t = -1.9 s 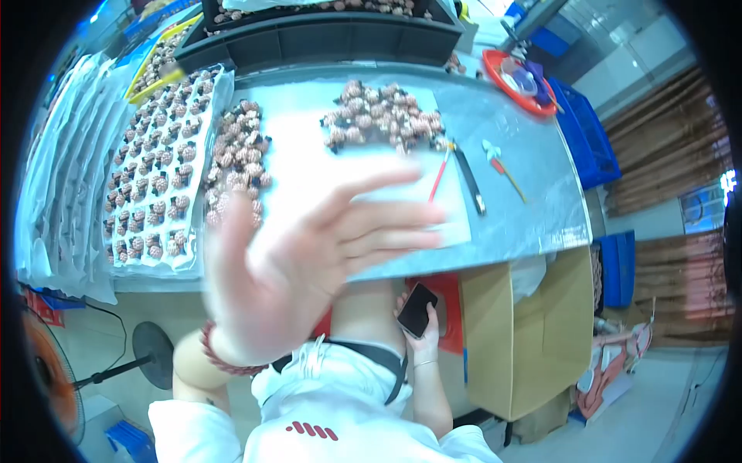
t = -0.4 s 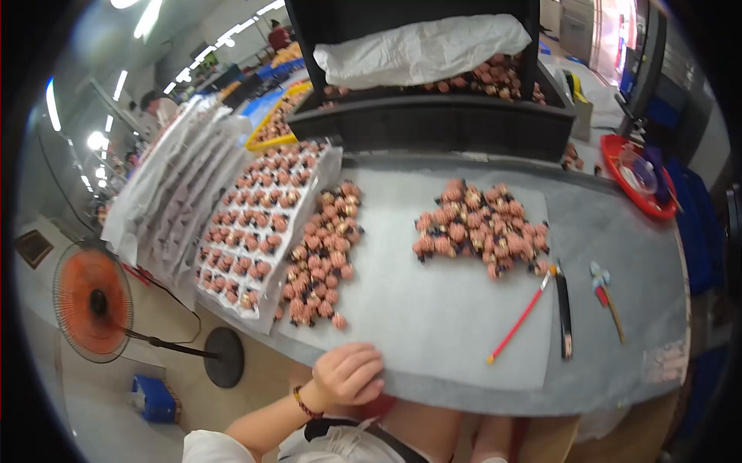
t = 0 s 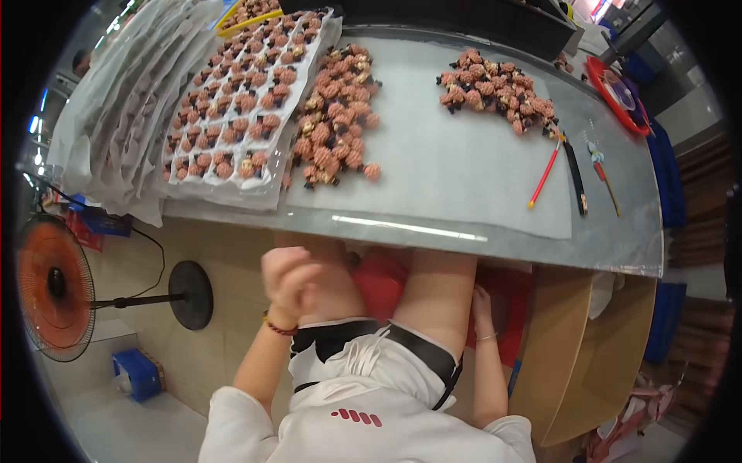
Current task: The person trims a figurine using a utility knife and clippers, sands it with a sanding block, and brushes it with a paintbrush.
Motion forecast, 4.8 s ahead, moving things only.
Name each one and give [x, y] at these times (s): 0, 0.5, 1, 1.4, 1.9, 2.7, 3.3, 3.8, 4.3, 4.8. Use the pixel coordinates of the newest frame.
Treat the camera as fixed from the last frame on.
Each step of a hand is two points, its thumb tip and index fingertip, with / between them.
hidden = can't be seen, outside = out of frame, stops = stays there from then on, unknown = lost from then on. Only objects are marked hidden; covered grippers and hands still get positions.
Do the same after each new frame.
pink spiky figurine with dark hat: hidden hidden hidden hidden hidden [517, 114] [397, 219] [395, 224] [387, 228] [389, 230]
red plastic stool: [378, 284] [378, 283] [384, 286] [388, 288] [392, 290] hidden hidden hidden hidden hidden
left hand: [312, 283]/[313, 266] [298, 315]/[309, 326] [286, 345]/[295, 358] [299, 312]/[305, 320] [306, 311]/[310, 318] [378, 286]/[383, 285] [402, 242]/[394, 186] [395, 250]/[396, 197] [396, 249]/[399, 202] [391, 249]/[394, 207]
right hand: [472, 286]/[465, 283] [456, 315]/[455, 316] unknown

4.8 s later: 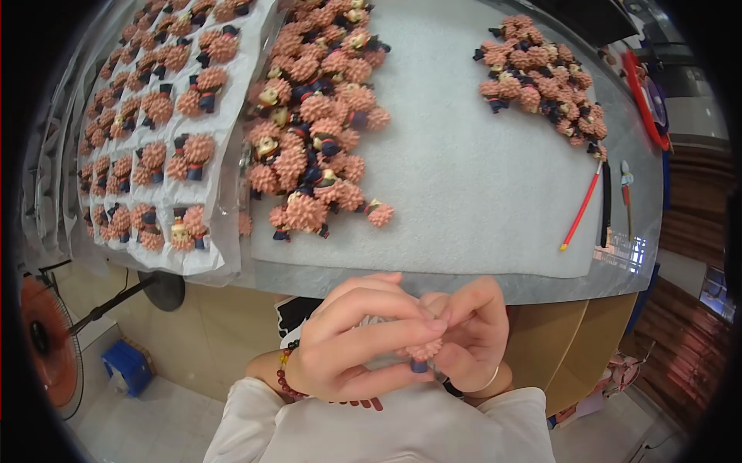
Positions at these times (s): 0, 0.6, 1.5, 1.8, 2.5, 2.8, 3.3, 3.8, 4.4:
pink spiky figurine with dark hat: [422, 353] [415, 344] [396, 334] [407, 339] [414, 341] [411, 343] [412, 350] stops
black utility knife: [606, 203] [606, 203] [630, 242] [534, 308] [508, 396] [506, 398] [504, 400] [503, 403] [497, 408]
left hand: [421, 365]/[433, 328] [421, 362]/[432, 316] [411, 359]/[405, 301] [420, 364]/[413, 308] [423, 366]/[422, 310] [421, 367]/[419, 314] [419, 369]/[418, 322] [417, 369]/[415, 323] [412, 371]/[411, 329]
right hand: [428, 358]/[445, 314] [621, 218]/[629, 206] [643, 236]/[645, 202] [586, 359]/[560, 299] [432, 370]/[467, 364] [423, 374]/[457, 369] [423, 373]/[460, 370] [421, 368]/[460, 369] [415, 370]/[454, 372]

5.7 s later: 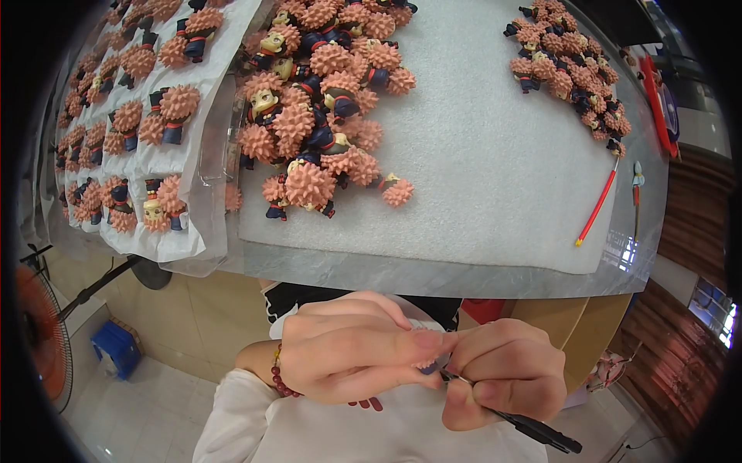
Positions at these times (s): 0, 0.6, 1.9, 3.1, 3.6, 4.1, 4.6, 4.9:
pink spiky figurine with dark hat: [430, 363] [428, 365] [399, 336] [398, 327] [410, 321] [435, 321] [426, 320] [422, 317]
black utility knife: [519, 421] [518, 424] [617, 226] stops
small red sanding block: [636, 196] [636, 196] [636, 196] [643, 249] [503, 225] [455, 328] [452, 312] [465, 289]
left hand: [431, 382]/[422, 342] [428, 380]/[415, 347] [423, 373]/[412, 330] [407, 360]/[409, 313] [414, 339]/[420, 300] [427, 330]/[450, 310] [412, 331]/[436, 310] [421, 332]/[431, 298]
right hand: [437, 377]/[480, 385] [435, 377]/[477, 387] [633, 203]/[634, 190] [630, 228]/[637, 214] [492, 239]/[512, 223] [427, 354]/[462, 330] [424, 350]/[452, 326] [443, 322]/[473, 297]

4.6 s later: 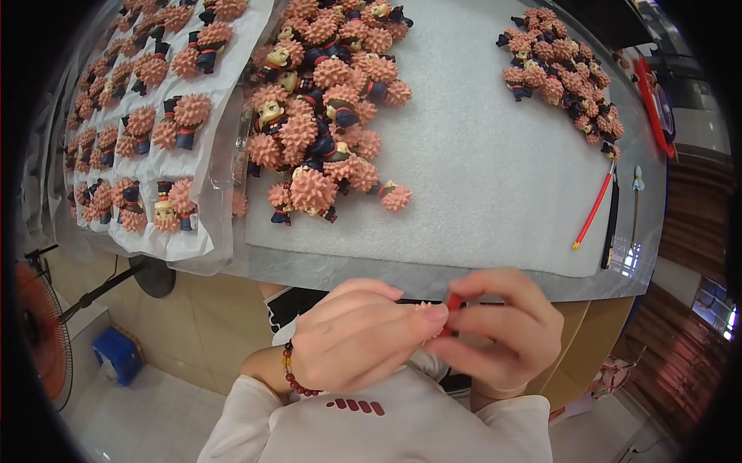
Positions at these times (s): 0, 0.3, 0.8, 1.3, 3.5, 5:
pink spiky figurine with dark hat: [427, 322] [423, 320] [417, 333] [423, 330] [408, 62] [408, 62]
pink spiky figurine with dark hat: hidden hidden hidden hidden [517, 177] [451, 333]
small red sanding block: [451, 313] [463, 290] [511, 252] [505, 239] hidden [566, 182]
left hand: [413, 332]/[435, 308] [421, 332]/[429, 296] [420, 343]/[428, 296] [437, 349]/[430, 305] unknown
right hand: [425, 350]/[451, 325] [443, 322]/[471, 296] [490, 273]/[520, 252] [492, 254]/[516, 242] [520, 217]/[529, 193] [473, 325]/[470, 294]

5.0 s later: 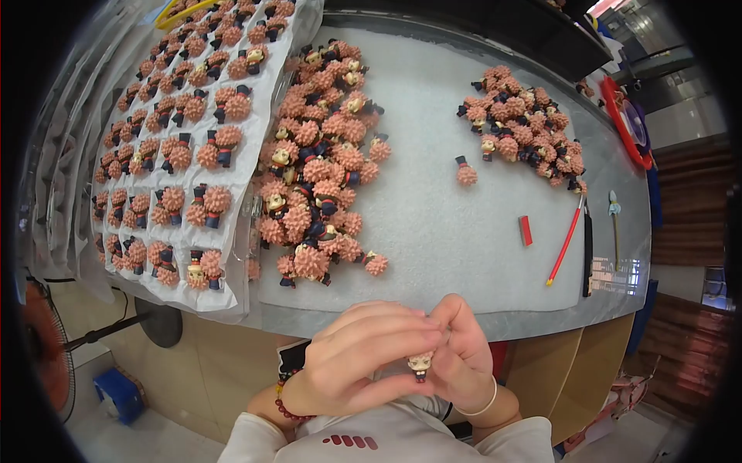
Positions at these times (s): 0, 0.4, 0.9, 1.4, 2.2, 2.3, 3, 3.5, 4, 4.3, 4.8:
pink spiky figurine with dark hat: [421, 363] [400, 359] [405, 359] [400, 364] [408, 359] [409, 360] [410, 355] [409, 355] [403, 349] [407, 350] [411, 349]
small red sanding block: [525, 230] [525, 230] [481, 260] [483, 257] [436, 364] [423, 367] [413, 368] [419, 353] [447, 343] [420, 343] [421, 344]
left hand: [430, 395]/[426, 333] [414, 393]/[408, 330] [421, 388]/[414, 330] [414, 365]/[406, 334] [407, 358]/[405, 330] [401, 357]/[406, 330] [400, 356]/[406, 325] [399, 351]/[407, 320] [415, 361]/[404, 319] [403, 352]/[410, 316] [400, 352]/[410, 324]
right hand: [439, 357]/[435, 333] [534, 242]/[545, 224] [502, 267]/[489, 242] [484, 274]/[496, 255] [428, 384]/[444, 365] [418, 387]/[431, 368] [415, 376]/[419, 361] [417, 368]/[424, 352] [437, 368]/[458, 338] [420, 369]/[428, 345] [422, 372]/[424, 353]

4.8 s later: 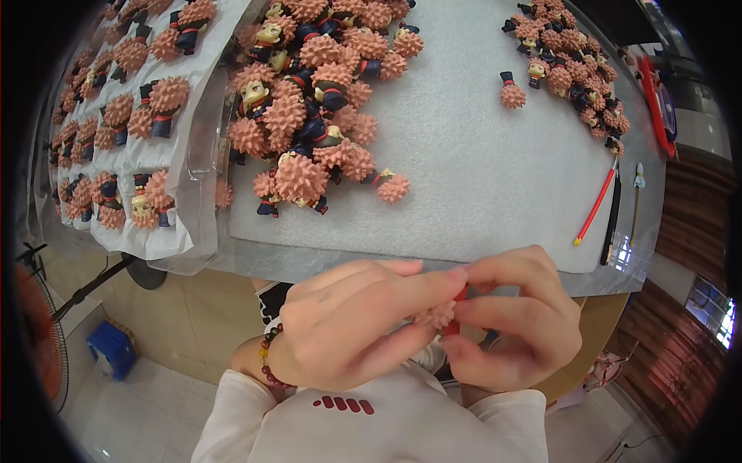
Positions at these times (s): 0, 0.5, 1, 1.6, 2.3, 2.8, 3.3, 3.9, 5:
small red sanding block: [456, 310] [464, 293] [459, 317] [464, 292] [455, 306] [462, 293] [455, 315] [486, 300] [467, 322]
left hand: [419, 314]/[443, 281] [429, 317]/[446, 280] [419, 318]/[444, 284] [429, 316]/[440, 283] [425, 312]/[438, 269] [425, 308]/[443, 274] [429, 307]/[447, 271] [438, 329]/[433, 276] [436, 313]/[449, 283]
right hand: [443, 341]/[457, 322] [451, 323]/[476, 300] [445, 341]/[463, 325] [443, 328]/[469, 310] [444, 331]/[461, 311] [441, 326]/[468, 308] [446, 336]/[461, 319] [465, 329]/[489, 301] [456, 336]/[475, 318]

